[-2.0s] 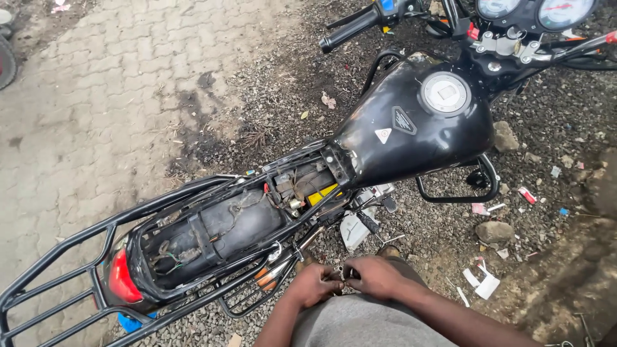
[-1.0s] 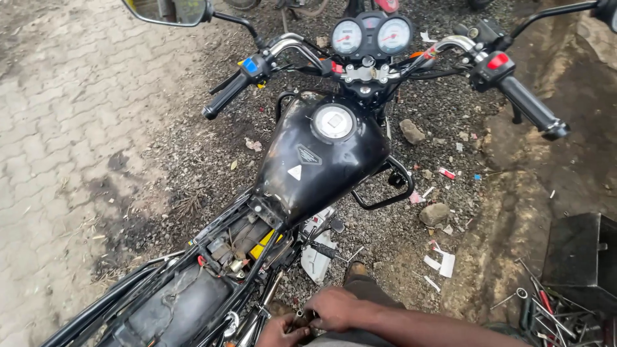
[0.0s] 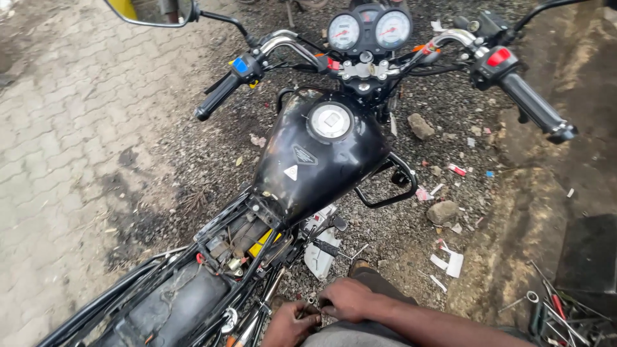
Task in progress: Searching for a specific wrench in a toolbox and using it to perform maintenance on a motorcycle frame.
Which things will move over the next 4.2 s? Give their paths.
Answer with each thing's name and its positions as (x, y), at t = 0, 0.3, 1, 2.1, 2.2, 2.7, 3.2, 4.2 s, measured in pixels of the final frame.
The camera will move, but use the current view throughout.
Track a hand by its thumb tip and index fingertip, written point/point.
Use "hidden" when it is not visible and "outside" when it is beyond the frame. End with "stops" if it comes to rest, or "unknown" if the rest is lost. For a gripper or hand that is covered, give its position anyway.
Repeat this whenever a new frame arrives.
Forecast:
small metal wrenches: (317, 308) (332, 296) (388, 276) (335, 290) (328, 295) (312, 320) (291, 331) outside
left hand: (319, 321)/(320, 315) (334, 303)/(334, 303) (397, 287)/(389, 286) (321, 292)/(331, 288) (313, 297)/(325, 296) (315, 313)/(315, 324) (293, 326)/(289, 328) outside
right hand: (325, 309)/(326, 311) (339, 298)/(340, 296) (398, 280)/(396, 280) (361, 295)/(357, 294) (354, 294)/(349, 295) (321, 311)/(317, 311) (303, 333)/(298, 324) outside

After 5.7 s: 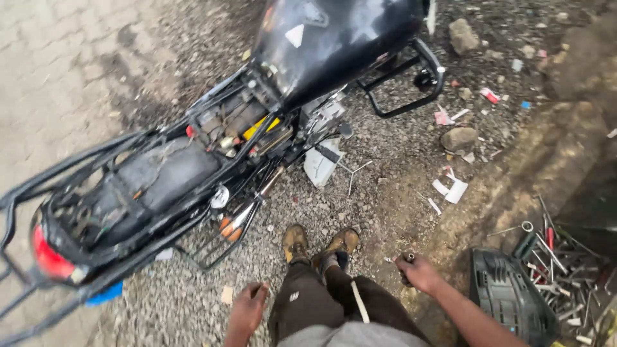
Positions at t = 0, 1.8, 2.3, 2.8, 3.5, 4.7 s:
right hand: (395, 261)/(401, 268) (323, 206)/(324, 196) unknown

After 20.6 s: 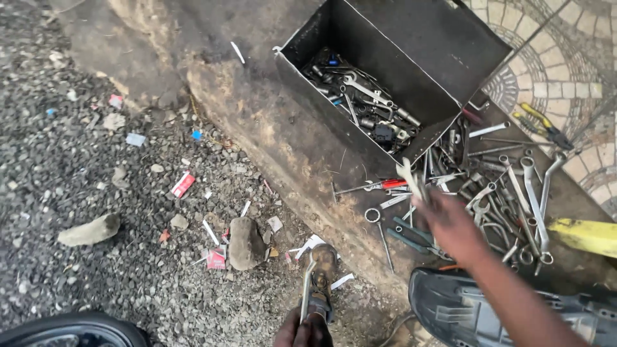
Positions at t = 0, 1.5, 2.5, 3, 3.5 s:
long offset ring wrench: (307, 292) outside outside outside outside
open-end wrench: (413, 182) outside outside outside outside
left hand: (310, 316)/(311, 310) outside outside outside outside
right hand: (413, 197)/(416, 222) outside outside outside outside

